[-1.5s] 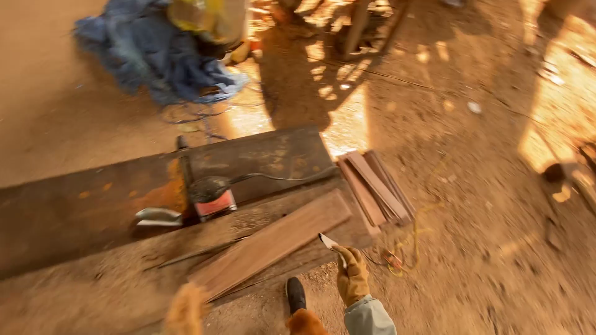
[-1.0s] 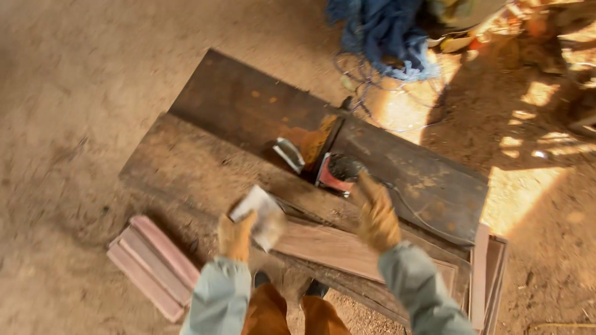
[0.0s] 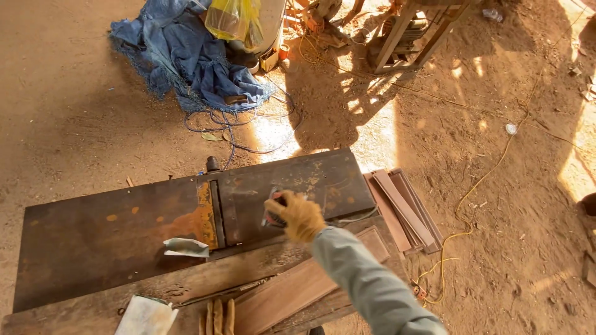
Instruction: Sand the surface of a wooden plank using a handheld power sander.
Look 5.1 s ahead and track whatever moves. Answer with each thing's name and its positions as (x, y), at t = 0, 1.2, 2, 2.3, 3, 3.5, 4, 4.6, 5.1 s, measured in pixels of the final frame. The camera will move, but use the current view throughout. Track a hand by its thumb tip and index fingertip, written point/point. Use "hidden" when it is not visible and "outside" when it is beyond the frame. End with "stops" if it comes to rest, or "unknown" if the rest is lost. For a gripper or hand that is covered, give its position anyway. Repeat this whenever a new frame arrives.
red and black power sander: (278, 209) (351, 251) (351, 245) (330, 257) (303, 267) (369, 231) (335, 243) (258, 290) (294, 269)
long reddish wooden plank: (303, 284) (293, 278) (294, 275) (295, 274) (295, 270) (298, 271) (290, 274) stops
right hand: (287, 223)/(267, 207) (354, 252)/(364, 224) (354, 250)/(363, 219) (333, 256)/(337, 232) (299, 264)/(310, 238) (373, 230)/(381, 204) (338, 241)/(342, 214) (256, 286)/(269, 258) (289, 261)/(303, 239)

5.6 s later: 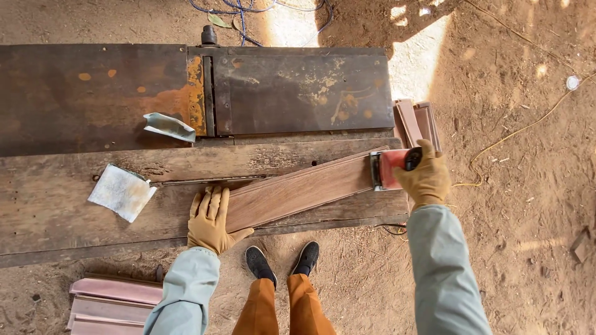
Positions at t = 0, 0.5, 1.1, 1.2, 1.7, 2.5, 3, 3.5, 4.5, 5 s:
red and black power sander: (396, 167) (372, 171) (285, 193) (271, 198) (259, 201) (400, 168) (356, 171) (277, 191) (348, 176) (390, 170)
long reddish wooden plank: (302, 189) (301, 192) (297, 191) (294, 192) (292, 189) (298, 193) (293, 193) (294, 189) (289, 192) (294, 192)
right hand: (396, 169)/(416, 143) (375, 173)/(391, 144) (289, 191)/(298, 163) (272, 196)/(282, 167) (257, 201)/(271, 171) (404, 166)/(425, 142) (359, 173)/(372, 145) (281, 192)/(287, 164) (351, 175)/(365, 150) (392, 171)/(414, 143)

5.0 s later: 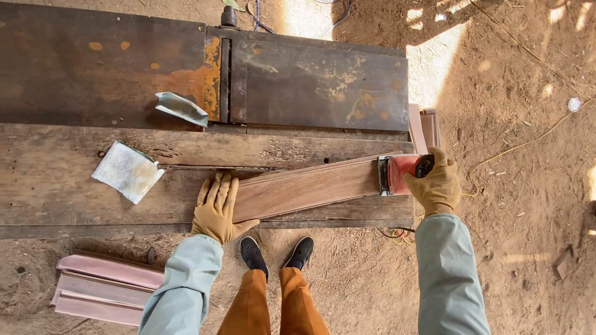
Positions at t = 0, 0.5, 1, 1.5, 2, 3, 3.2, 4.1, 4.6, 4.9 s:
red and black power sander: (404, 173) (353, 174) (281, 190) (266, 196) (366, 176) (488, 183) (495, 182) (431, 183) (373, 164) (363, 168)
long reddish wooden plank: (310, 187) (303, 186) (303, 187) (304, 186) (304, 189) (348, 179) (353, 148) (331, 189) (322, 187) (318, 186)
left hand: (257, 221)/(233, 177) (254, 222)/(228, 177) (235, 206)/(222, 178) (228, 202)/(223, 178) (255, 203)/(244, 180) (367, 175)/(354, 174) (362, 159)/(353, 166) (296, 221)/(252, 190) (281, 236)/(252, 186) (271, 225)/(249, 180)
right hand: (406, 175)/(430, 149) (354, 179)/(374, 148) (281, 191)/(294, 162) (262, 196)/(281, 170) (368, 176)/(385, 152) (487, 193)/(515, 171) (496, 191)/(527, 173) (435, 192)/(452, 162) (376, 169)/(384, 136) (365, 171)/(374, 140)

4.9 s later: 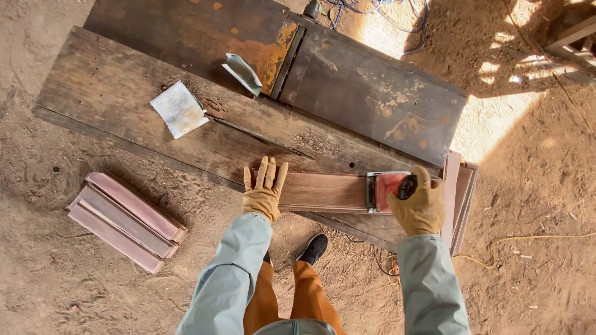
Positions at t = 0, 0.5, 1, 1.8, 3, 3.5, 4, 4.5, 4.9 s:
red and black power sander: (391, 191) (315, 182) (398, 190) (417, 188) (374, 188) (444, 188) (421, 186) (348, 180) (310, 182)
left hand: (286, 212)/(283, 162) (291, 213)/(278, 159) (293, 218)/(284, 161) (296, 219)/(285, 162) (289, 217)/(279, 163) (294, 219)/(281, 162) (293, 219)/(280, 161) (289, 210)/(275, 156) (279, 203)/(272, 154)
right hand: (393, 195)/(411, 168) (312, 177)/(334, 158) (401, 187)/(418, 167) (419, 191)/(441, 166) (377, 187)/(395, 167) (448, 190)/(474, 168) (423, 189)/(449, 164) (349, 182)/(369, 153) (310, 181)/(330, 156)

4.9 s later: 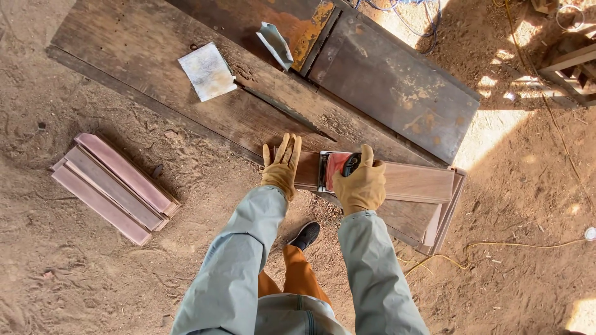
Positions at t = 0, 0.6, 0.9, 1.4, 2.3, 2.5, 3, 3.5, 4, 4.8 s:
red and black power sander: (339, 170) (382, 182) (432, 185) (452, 185) (337, 171) (336, 176) (419, 188) (451, 187) (431, 185) (328, 172)
long reddish wooden plank: (361, 177) (363, 179) (373, 180) (373, 179) (358, 177) (358, 178) (366, 179) (368, 182) (365, 182) (339, 179)
left hand: (295, 189)/(297, 138) (311, 199)/(301, 141) (319, 201)/(302, 143) (319, 203)/(301, 143) (305, 200)/(295, 141) (299, 195)/(295, 142) (300, 199)/(298, 142) (313, 209)/(296, 144) (313, 209)/(296, 145) (252, 186)/(253, 184)
right hand: (338, 169)/(363, 147) (387, 182)/(410, 163) (436, 188)/(463, 169) (457, 185)/(486, 167) (336, 168)/(356, 146) (336, 176)/(356, 152) (420, 193)/(446, 171) (454, 189)/(484, 169) (434, 188)/(460, 166) (329, 174)/(350, 145)

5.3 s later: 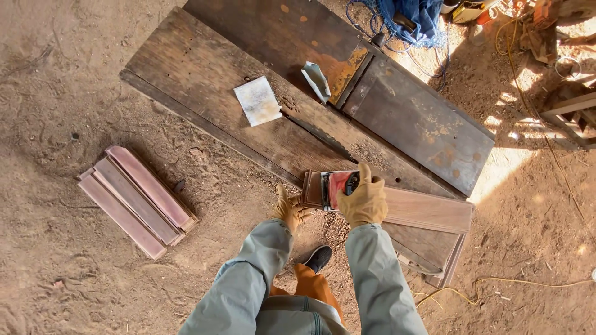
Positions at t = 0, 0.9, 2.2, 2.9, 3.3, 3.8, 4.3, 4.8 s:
red and black power sander: (342, 188) (416, 214) (512, 215) (441, 103) (376, 111) (367, 108) (365, 109) (373, 97)
long reddish wooden plank: (386, 204) (381, 212) (398, 238) (408, 266) (277, 310) outside outside (181, 322)
left hand: (277, 188)/(292, 195) (296, 200)/(290, 206) (291, 248)/(298, 221) (328, 272)/(319, 269) outside outside outside outside
right hand: (342, 189)/(360, 167) (417, 216)/(440, 195) (514, 221)/(538, 209) (451, 113)/(449, 82) (385, 114)/(375, 83) (375, 112)/(364, 81) (370, 115)/(358, 81) (378, 102)/(360, 64)

